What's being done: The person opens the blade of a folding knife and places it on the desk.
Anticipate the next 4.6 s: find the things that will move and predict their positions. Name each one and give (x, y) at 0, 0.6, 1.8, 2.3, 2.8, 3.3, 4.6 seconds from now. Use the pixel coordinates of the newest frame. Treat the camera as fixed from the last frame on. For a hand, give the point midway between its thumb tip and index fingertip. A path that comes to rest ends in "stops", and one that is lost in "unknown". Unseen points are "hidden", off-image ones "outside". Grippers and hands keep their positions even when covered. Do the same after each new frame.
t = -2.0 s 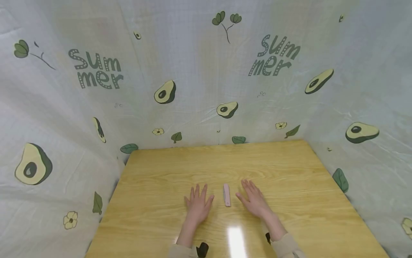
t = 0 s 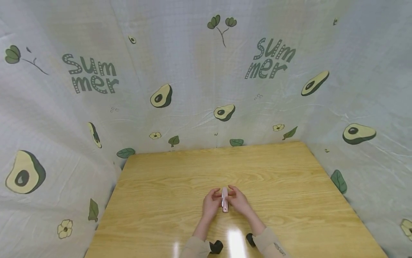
pink folding knife: (225, 200) (227, 201) (227, 197) (225, 191) (223, 187) (223, 188) (225, 191)
left hand: (223, 197) (226, 196) (216, 187) (208, 184) (204, 188) (204, 192) (209, 199)
right hand: (229, 195) (228, 192) (237, 188) (239, 186) (241, 187) (241, 186) (243, 191)

